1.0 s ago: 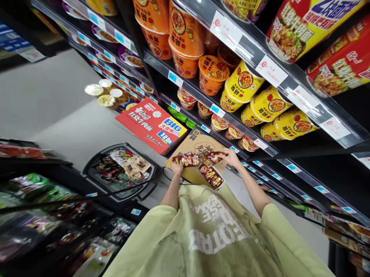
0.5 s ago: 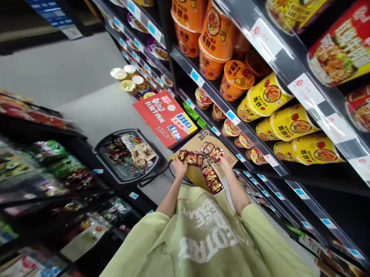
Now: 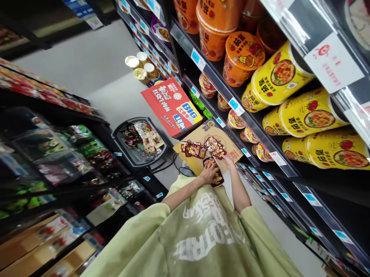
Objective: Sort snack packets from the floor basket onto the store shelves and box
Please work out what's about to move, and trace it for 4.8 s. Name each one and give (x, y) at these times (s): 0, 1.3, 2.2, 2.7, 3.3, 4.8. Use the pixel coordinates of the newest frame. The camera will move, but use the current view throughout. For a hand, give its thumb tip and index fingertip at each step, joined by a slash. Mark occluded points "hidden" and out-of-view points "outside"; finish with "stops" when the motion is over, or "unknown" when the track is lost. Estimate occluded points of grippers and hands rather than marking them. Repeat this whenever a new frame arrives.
dark red snack packet: hidden (215, 179) (197, 163) (201, 159) (201, 157) (202, 154)
left hand: (215, 182)/(220, 169) (209, 173)/(220, 171) (201, 159)/(202, 151) (201, 155)/(209, 155) (204, 154)/(210, 156) (208, 174)/(218, 166)
right hand: (221, 154)/(223, 152) (223, 178)/(222, 177) (212, 177)/(214, 169) unknown

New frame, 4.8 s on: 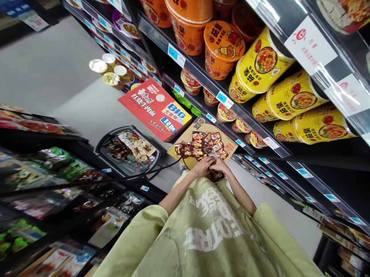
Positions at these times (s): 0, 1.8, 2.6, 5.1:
dark red snack packet: (210, 165) (194, 174) (194, 171) (198, 172)
left hand: (209, 171)/(217, 161) (196, 177)/(194, 172) (196, 175)/(193, 170) (199, 175)/(198, 170)
right hand: (211, 168)/(212, 162) (221, 177)/(210, 169) (219, 178)/(214, 172) (210, 175)/(213, 166)

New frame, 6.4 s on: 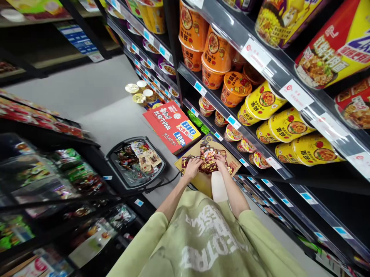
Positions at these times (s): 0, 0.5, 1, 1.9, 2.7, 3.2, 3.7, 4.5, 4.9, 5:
small snack display box with white flap: (219, 183) (219, 183) (219, 183) (219, 183) (219, 183) (219, 183) (218, 190) (215, 187) (215, 189) (217, 192)
dark red snack packet: (218, 155) (218, 155) (225, 164) (233, 188) (234, 178) (238, 181) (254, 199) (226, 180) (224, 183) (224, 182)
dark red snack packet: (207, 165) (208, 163) (209, 164) (226, 167) (227, 189) (225, 185) (216, 197) hidden hidden hidden
left hand: (198, 167)/(205, 164) (201, 159)/(207, 156) (209, 156)/(215, 156) (227, 170)/(228, 165) (231, 188)/(229, 185) (225, 189)/(225, 181) (212, 187)/(216, 189) (218, 194)/(220, 195) (219, 195)/(221, 194) (220, 185)/(222, 185)
right hand: (212, 159)/(214, 156) (217, 159)/(218, 158) (230, 164)/(230, 163) (237, 194)/(238, 192) (241, 177)/(238, 176) (245, 186)/(243, 181) (257, 200)/(255, 200) (230, 187)/(231, 190) (228, 186)/(227, 187) (228, 185)/(226, 184)

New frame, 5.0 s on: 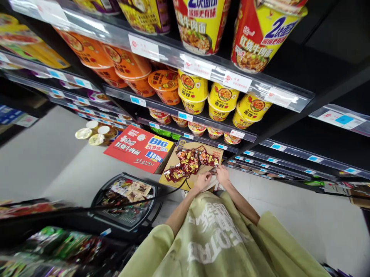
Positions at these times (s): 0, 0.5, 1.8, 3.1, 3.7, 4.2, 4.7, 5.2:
small snack display box with white flap: (209, 182) (207, 179) (219, 190) stops
dark red snack packet: hidden (199, 153) (200, 168) (197, 169) (207, 177) stops
dark red snack packet: (210, 160) (210, 160) hidden (231, 163) (218, 170) (218, 171) (213, 174) (211, 175)
left hand: (209, 176)/(212, 175) (207, 156)/(205, 151) (202, 175)/(195, 162) (204, 174)/(199, 163) (209, 187)/(205, 175) (209, 190)/(204, 175) (210, 188)/(206, 175) (210, 186)/(207, 172)

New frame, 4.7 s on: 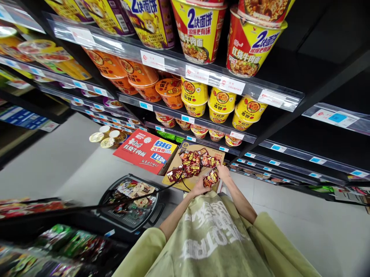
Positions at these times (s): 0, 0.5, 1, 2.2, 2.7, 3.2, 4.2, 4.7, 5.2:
small snack display box with white flap: (215, 186) (215, 186) (208, 179) stops
dark red snack packet: (210, 162) (210, 162) (210, 162) (210, 162) (210, 162) (210, 162) (213, 159) (212, 168) (210, 176)
right hand: (219, 171)/(217, 171) (213, 174)/(215, 174) (217, 173)/(216, 171) (230, 180)/(231, 177) (232, 182)/(233, 179) (229, 169)/(228, 167) (217, 155)/(217, 155) (209, 157)/(209, 153) (207, 165)/(207, 162)

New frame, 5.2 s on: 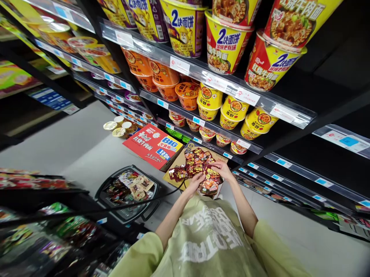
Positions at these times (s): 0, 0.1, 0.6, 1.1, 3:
small snack display box with white flap: (210, 192) (210, 192) (210, 192) (210, 192) (206, 185)
dark red snack packet: (212, 180) (212, 180) (227, 170) (217, 179) (218, 177)
left hand: (206, 175)/(207, 173) (205, 175)/(205, 174) (192, 172)/(196, 173) unknown
right hand: (210, 168)/(210, 165) (213, 168)/(213, 166) (229, 167)/(229, 165) (220, 167)/(219, 166) (211, 182)/(209, 177)

